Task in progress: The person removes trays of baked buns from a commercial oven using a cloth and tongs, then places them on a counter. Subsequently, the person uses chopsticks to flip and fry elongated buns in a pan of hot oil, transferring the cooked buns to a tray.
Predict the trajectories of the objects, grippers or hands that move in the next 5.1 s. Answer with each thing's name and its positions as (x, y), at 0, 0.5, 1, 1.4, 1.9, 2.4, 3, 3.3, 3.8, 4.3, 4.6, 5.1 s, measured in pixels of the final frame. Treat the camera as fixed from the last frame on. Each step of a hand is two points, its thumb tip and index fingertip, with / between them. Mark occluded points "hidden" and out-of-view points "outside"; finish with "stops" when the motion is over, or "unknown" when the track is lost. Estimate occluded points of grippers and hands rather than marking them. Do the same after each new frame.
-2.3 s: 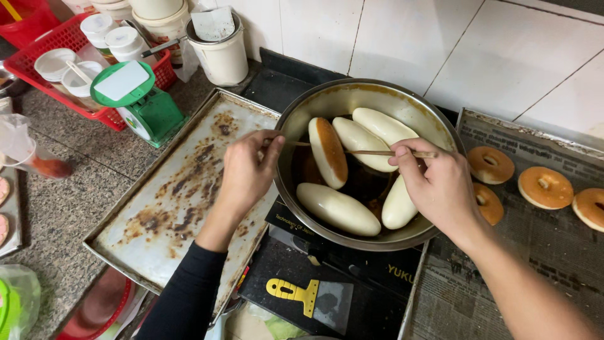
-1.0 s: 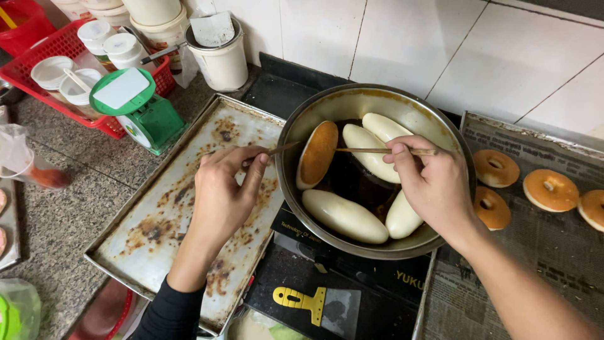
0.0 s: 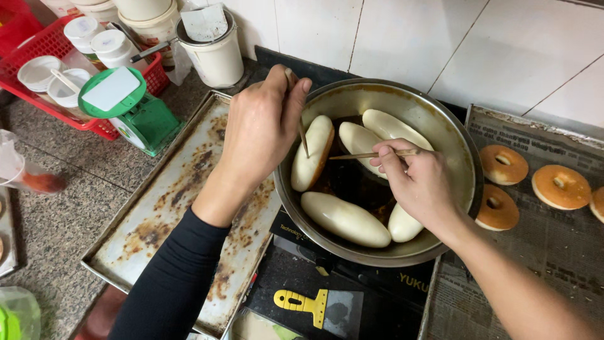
wooden chopstick: (299, 121) (306, 129) (318, 122) (326, 113) (324, 115) hidden hidden hidden hidden (308, 127) (302, 118) (294, 101)
wooden chopstick: (373, 155) (372, 153) (373, 152) (373, 153) (372, 151) (371, 150) (372, 149) (373, 149) (373, 151) (380, 154) (383, 162) (388, 160)
elongated bun: (312, 153) (313, 152) (315, 151) (317, 150) (315, 148) (314, 159) (315, 155) (317, 152) (318, 153) (319, 157) (322, 161) (327, 163)
left hand: (306, 79)/(286, 94) (316, 86)/(295, 99) (328, 61)/(309, 80) (343, 43)/(325, 58) (340, 46)/(324, 63) (348, 91)/(332, 99) (357, 76)/(343, 82) (339, 79)/(322, 90) (330, 92)/(312, 104) (315, 86)/(299, 101) (305, 89)/(292, 101) (310, 103)/(292, 113)
right hand: (382, 149)/(377, 148) (382, 148)/(375, 148) (384, 149)/(377, 147) (381, 147)/(376, 147) (380, 146)/(375, 146) (379, 143)/(373, 143) (380, 143)/(375, 142) (380, 144)/(375, 144) (382, 145)/(376, 144) (390, 150)/(383, 146) (391, 159)/(386, 160) (401, 159)/(394, 154)

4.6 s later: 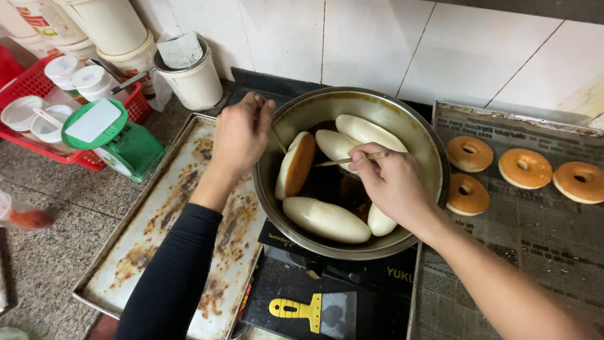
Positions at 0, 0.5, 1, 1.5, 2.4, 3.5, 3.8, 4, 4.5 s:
wooden chopstick: (273, 127) (259, 111) (279, 204) (290, 212) (312, 202) (304, 161) (307, 133) (303, 135) (311, 149)
wooden chopstick: (351, 160) (353, 157) (394, 188) (389, 204) (382, 191) (388, 197) stops
elongated bun: (295, 165) (298, 166) (315, 171) stops
left hand: (271, 101)/(261, 113) (273, 112)/(258, 123) (281, 185)/(270, 195) (298, 199)/(284, 203) (317, 186)/(296, 196) (302, 117)/(285, 139) (311, 75)/(293, 91) (306, 76)/(290, 92) (319, 91)/(307, 101)
right hand: (358, 156)/(355, 158) (364, 155)/(359, 151) (407, 184)/(398, 186) (397, 201)/(389, 200) (391, 186)/(385, 188) (396, 190)/(388, 194) (401, 189)/(391, 195) stops

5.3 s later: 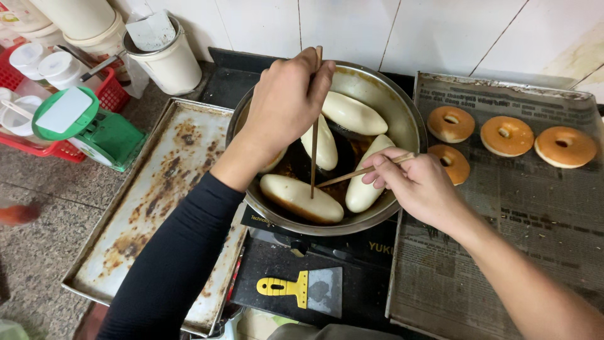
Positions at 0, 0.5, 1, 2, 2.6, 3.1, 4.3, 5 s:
wooden chopstick: (315, 125) (311, 111) (310, 130) (300, 129) (302, 127) (297, 114) (331, 150) (299, 130)
wooden chopstick: (365, 171) (363, 169) (371, 174) (362, 197) (373, 173) (446, 153) (452, 164) (421, 150)
left hand: (332, 68)/(315, 85) (320, 57)/(305, 77) (326, 88)/(309, 102) (310, 91)/(295, 106) (313, 93)/(295, 107) (299, 76)/(282, 96) (327, 140)/(323, 141) (270, 91)/(277, 109)
right hand: (376, 160)/(366, 171) (374, 159)/(365, 167) (379, 166)/(373, 178) (375, 194)/(365, 190) (383, 170)/(377, 177) (462, 148)/(451, 148) (462, 156)/(457, 156) (433, 146)/(426, 147)

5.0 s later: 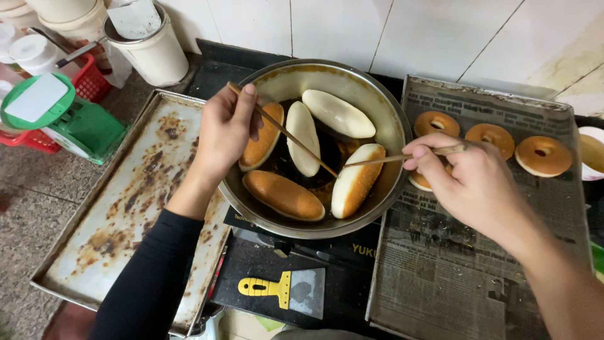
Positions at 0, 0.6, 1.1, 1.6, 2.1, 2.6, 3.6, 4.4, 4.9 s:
wooden chopstick: (284, 130) (287, 131) (290, 132) (299, 96) (309, 98) (319, 102) (331, 125) (306, 124) (312, 131)
wooden chopstick: (406, 157) (416, 157) (417, 158) (417, 162) (419, 164) (412, 160) (443, 166) (413, 158) (414, 160)
left hand: (255, 89)/(263, 108) (254, 83)/(262, 103) (265, 88)/(272, 107) (265, 42)/(273, 67) (286, 43)/(290, 68) (301, 54)/(304, 77) (328, 91)/(325, 112) (297, 87)/(297, 108) (299, 95)/(303, 114)
right hand: (418, 153)/(411, 154) (428, 152)/(423, 154) (429, 151)/(424, 151) (430, 158)/(423, 159) (431, 161)/(427, 159) (425, 156)/(419, 155) (453, 158)/(446, 158) (425, 152)/(420, 150) (427, 154)/(420, 153)

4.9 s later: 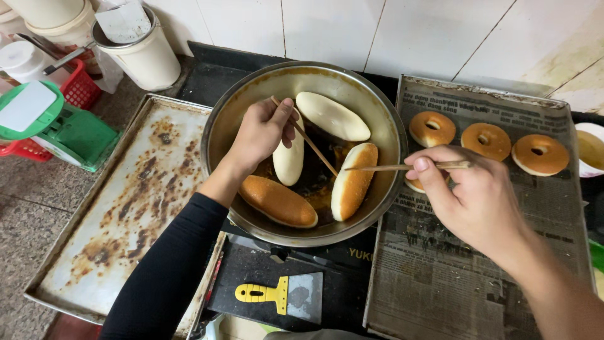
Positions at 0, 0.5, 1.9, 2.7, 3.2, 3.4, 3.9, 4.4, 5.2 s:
wooden chopstick: (305, 136) (311, 122) (245, 147) (243, 140) (244, 134) (244, 138) (259, 112) (275, 116) (286, 89)
wooden chopstick: (408, 167) (424, 163) (346, 143) (346, 137) (341, 138) (340, 137) (333, 135) (331, 132) (336, 129)
elongated bun: (289, 149) (289, 149) (293, 155) (290, 152) (288, 150) (289, 146) (276, 143) (278, 138) (282, 135)
left hand: (290, 100)/(295, 120) (301, 85)/(301, 105) (231, 129)/(232, 137) (225, 122)/(228, 127) (231, 117)/(229, 122) (230, 117)/(228, 123) (251, 75)/(234, 93) (286, 72)/(265, 86) (299, 25)/(281, 45)
right hand: (420, 161)/(413, 159) (435, 159)/(429, 152) (348, 140)/(349, 140) (353, 131)/(351, 135) (344, 130)/(343, 132) (341, 131)/(341, 135) (343, 124)/(338, 132) (338, 122)/(333, 131) (346, 118)/(342, 123)

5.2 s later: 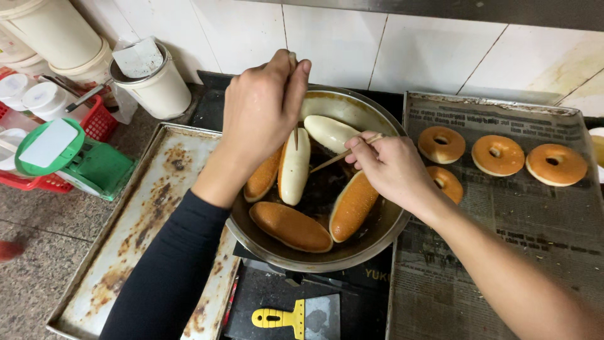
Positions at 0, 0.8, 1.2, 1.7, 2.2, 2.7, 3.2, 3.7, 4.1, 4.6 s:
wooden chopstick: (295, 123) (299, 119) (290, 96) (289, 141) (289, 140) (292, 141) (289, 151) (284, 126) (309, 127) (315, 125)
wooden chopstick: (345, 154) (345, 154) (343, 151) (344, 153) (348, 155) (354, 148) (354, 152) (414, 118) (392, 129) (382, 121)
elongated bun: (293, 166) (295, 165) (296, 170) (303, 169) (302, 174) (306, 179) (307, 182) stops
elongated bun: (334, 135) (334, 135) (334, 135) (334, 135) (334, 135) (334, 135) (334, 135) (334, 135) (342, 144) (334, 140)
left hand: (305, 64)/(289, 82) (313, 59)/(299, 76) (297, 88)/(284, 104) (299, 98)/(283, 115) (301, 101)/(285, 117) (306, 106)/(290, 117) (299, 104)/(283, 120) (282, 98)/(265, 118) (321, 131)/(313, 137) (316, 109)/(295, 123)
right hand: (354, 143)/(350, 147) (352, 143)/(349, 152) (348, 138)/(347, 146) (346, 144)/(346, 152) (352, 145)/(349, 151) (362, 134)/(356, 145) (359, 139)/(356, 146) (419, 113)/(408, 119) (403, 125)/(397, 125) (389, 118)/(386, 117)

